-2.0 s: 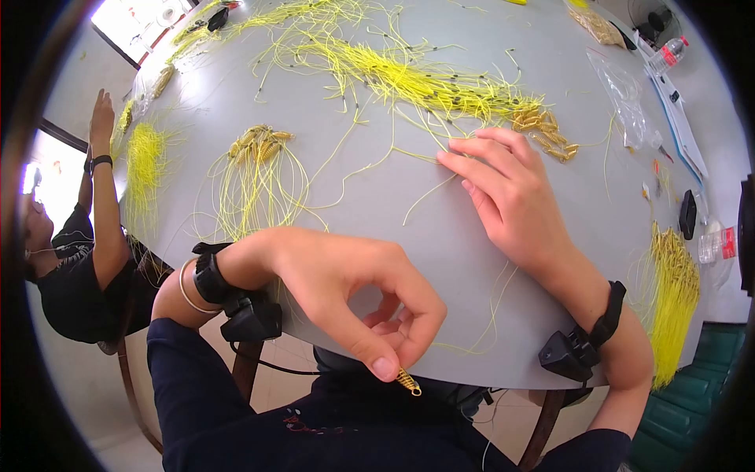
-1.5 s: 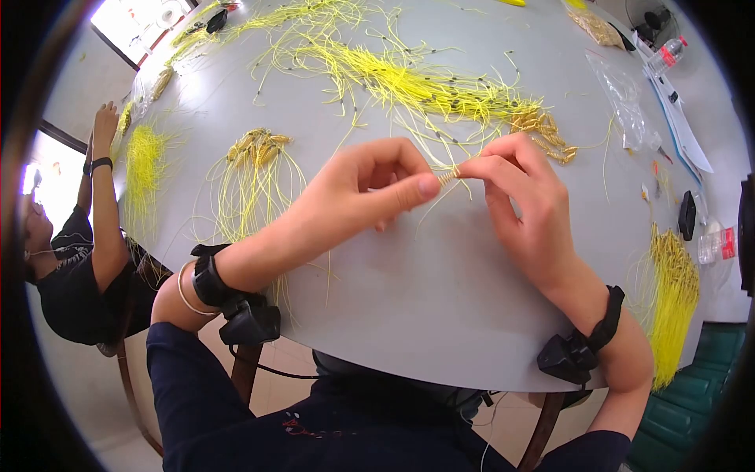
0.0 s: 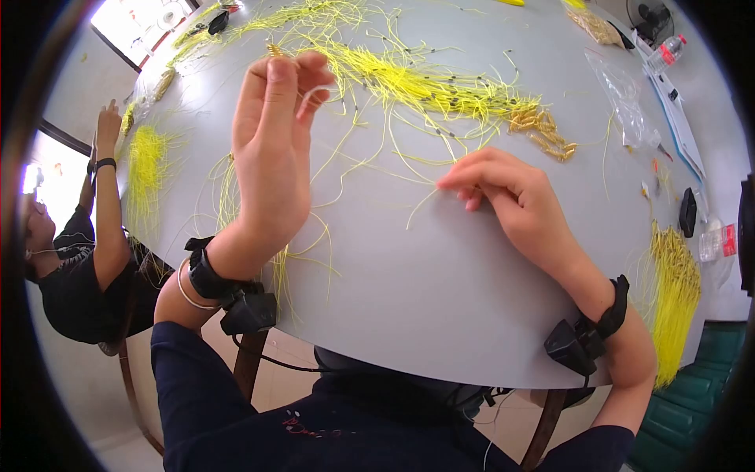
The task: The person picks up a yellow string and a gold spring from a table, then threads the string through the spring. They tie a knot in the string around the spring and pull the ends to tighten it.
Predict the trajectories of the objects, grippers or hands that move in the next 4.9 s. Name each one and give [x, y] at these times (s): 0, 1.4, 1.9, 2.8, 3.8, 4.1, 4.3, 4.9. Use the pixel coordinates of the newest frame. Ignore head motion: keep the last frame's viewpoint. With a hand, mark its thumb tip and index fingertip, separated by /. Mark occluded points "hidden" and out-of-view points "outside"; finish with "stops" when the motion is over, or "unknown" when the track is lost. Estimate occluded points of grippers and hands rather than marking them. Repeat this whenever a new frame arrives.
gold spring: [275, 51] [458, 205] [417, 128] [436, 158] [441, 206] [441, 219] [450, 199] [446, 222]
yellow string: [309, 100] [485, 169] [453, 156] [396, 226] [400, 235] [406, 241] [439, 180] [425, 175]
left hand: [276, 65]/[298, 68] [437, 213]/[434, 206] [415, 139]/[413, 146] [426, 151]/[419, 170] [434, 188]/[425, 181] [432, 193]/[423, 189] [436, 196]/[427, 189] [404, 156]/[414, 180]
right hand: [480, 185]/[452, 190] [468, 175]/[457, 168] [486, 185]/[489, 202] [475, 176]/[473, 194] [449, 198]/[453, 195] [447, 203]/[451, 206] [456, 189]/[457, 192] [447, 212]/[443, 211]

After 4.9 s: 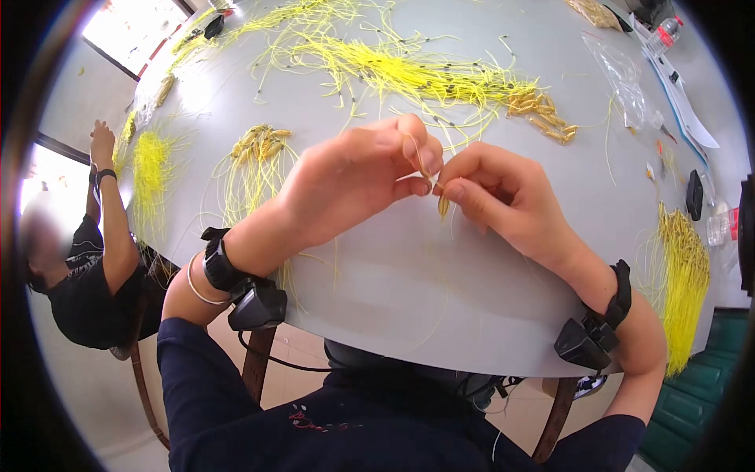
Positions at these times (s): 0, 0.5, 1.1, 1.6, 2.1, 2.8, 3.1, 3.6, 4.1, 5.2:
gold spring: [444, 205] [436, 166] [449, 176] [437, 181] [454, 193] [408, 215] [419, 226] [418, 196] [423, 223] [425, 228]
yellow string: [420, 159] [443, 130] [459, 183] [452, 188] [461, 154] [415, 231] [425, 236] [471, 162] [474, 144] [393, 214]
left hand: [396, 140]/[409, 164] [410, 126]/[435, 94] [448, 190]/[462, 118] [397, 142]/[421, 97] [453, 217]/[458, 93] [434, 178]/[432, 184] [433, 193]/[426, 203] [435, 158]/[445, 124] [438, 190]/[442, 176] [424, 209]/[398, 225]
right hand: [445, 196]/[443, 196] [444, 199]/[454, 196] [460, 191]/[466, 194] [459, 200]/[462, 199] [453, 219]/[461, 219] [498, 186]/[493, 183] [449, 191]/[444, 176] [533, 160]/[513, 154] [525, 153]/[505, 145] [453, 182]/[441, 181]

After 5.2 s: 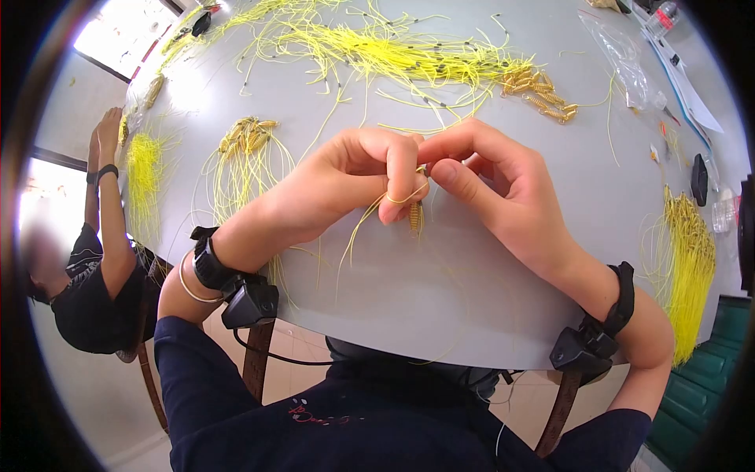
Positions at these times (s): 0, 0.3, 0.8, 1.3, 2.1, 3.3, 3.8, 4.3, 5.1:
gold spring: [415, 217] [428, 191] [436, 167] [444, 162] [419, 247] [367, 183] hidden hidden hidden
yellow string: [380, 203] [414, 188] [411, 163] [418, 164] [426, 194] [428, 170] [389, 160] [434, 167] [445, 143]
left hand: [414, 196]/[385, 214] [413, 192]/[386, 204] [435, 188]/[424, 167] [434, 170]/[421, 134] [435, 228]/[445, 184] [363, 189]/[375, 179] [333, 142]/[344, 135] [423, 183]/[412, 181] [382, 155]/[363, 161]
right hand: [444, 166]/[431, 164] [453, 168]/[444, 174] [464, 148]/[442, 159] [458, 149]/[436, 153] [453, 153]/[445, 133] [505, 119]/[470, 103] [437, 194]/[452, 192] [444, 166]/[465, 185] [490, 148]/[530, 162]

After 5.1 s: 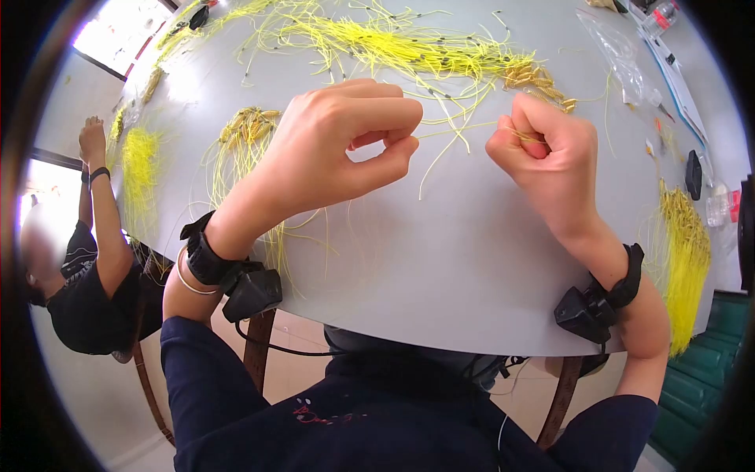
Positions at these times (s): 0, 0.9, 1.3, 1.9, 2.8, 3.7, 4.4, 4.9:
gold spring: hidden [417, 145] [438, 146] [450, 131] [450, 151] hidden hidden hidden
yellow string: [454, 130] [403, 210] [422, 198] [429, 166] [424, 205] hidden hidden hidden
yellow string: hidden hidden hidden hidden hidden [434, 126] [434, 126] [466, 119]
left hand: [392, 142]/[374, 146] [423, 156]/[409, 140] [425, 152]/[429, 140] [432, 136]/[436, 121] [443, 172]/[449, 149] [153, 103]/[189, 86] [333, 111]/[332, 104] [440, 99]/[442, 89]
right hand: [496, 137]/[535, 150] [463, 151]/[461, 130] [459, 152]/[468, 139] [449, 142]/[455, 143] [448, 160]/[446, 153] [421, 283]/[420, 293] [413, 291]/[413, 300] [417, 296]/[418, 298]

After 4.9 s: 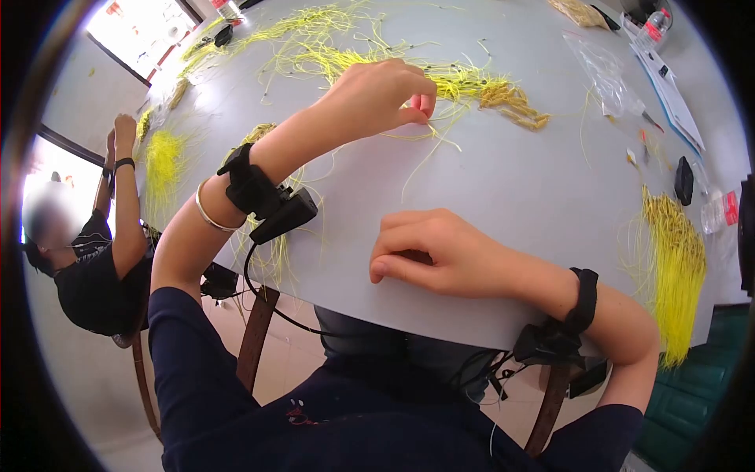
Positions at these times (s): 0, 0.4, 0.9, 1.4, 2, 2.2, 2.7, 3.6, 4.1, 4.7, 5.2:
gold spring: hidden hidden hidden [446, 110] [447, 113] [442, 118] [436, 125] [433, 124] [420, 118] [396, 94] [429, 131]
yellow string: [434, 132] [409, 116] [406, 125] [421, 125] [416, 114] [419, 113] [418, 119] [420, 116] [406, 114] [409, 125] [435, 118]
left hand: [417, 118]/[419, 110] [418, 93]/[415, 87] [405, 109]/[412, 105] [406, 115]/[410, 107] [404, 107]/[405, 114] [406, 110]/[408, 118] [420, 126]/[422, 132] [429, 143]/[424, 119] [425, 133]/[416, 117] [407, 105]/[397, 95] [428, 146]/[423, 135]
right hand: [382, 270]/[386, 275] [508, 119]/[513, 104] [504, 122]/[506, 117] [455, 120]/[449, 106] [454, 122]/[448, 111] [450, 125]/[444, 116] [444, 132]/[436, 122] [442, 126]/[433, 121] [434, 130]/[424, 118] [441, 133]/[439, 118] [463, 120]/[466, 109]

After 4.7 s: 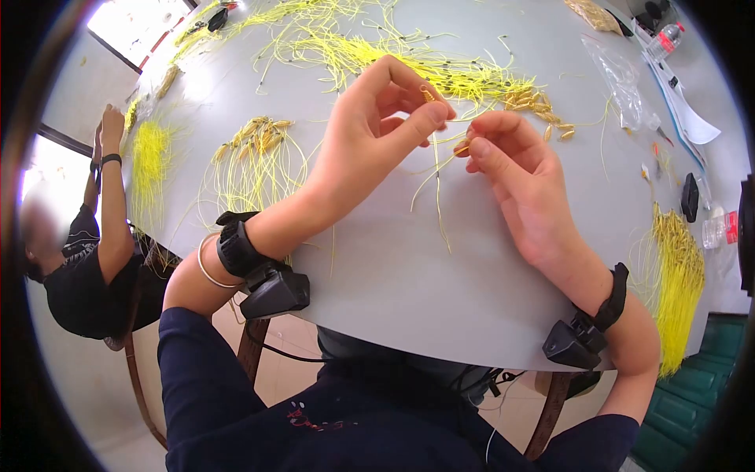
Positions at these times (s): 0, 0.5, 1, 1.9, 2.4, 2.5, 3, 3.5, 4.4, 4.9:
gold spring: [428, 96] [460, 140] [456, 144] [460, 163] [447, 161] [445, 160] [453, 164] [455, 174] [461, 169] [449, 176]
yellow string: [449, 138] [475, 130] [463, 202] [454, 198] [423, 220] [415, 220] [455, 139] [459, 143] [463, 140] [459, 148]
left hand: [442, 110]/[428, 96] [459, 158]/[452, 144] [459, 164]/[446, 145] [450, 158]/[445, 147] [442, 149]/[445, 141] [445, 144]/[447, 136] [446, 133]/[440, 127] [449, 143]/[446, 135] [451, 156]/[454, 131] [451, 150]/[455, 128]
right hand: [479, 147]/[474, 127] [503, 133]/[505, 120] [497, 140]/[497, 127] [466, 153]/[466, 143] [461, 159]/[462, 137] [462, 160]/[464, 136] [464, 153]/[458, 147] [463, 156]/[461, 158] [470, 149]/[472, 157] [462, 160]/[461, 162]

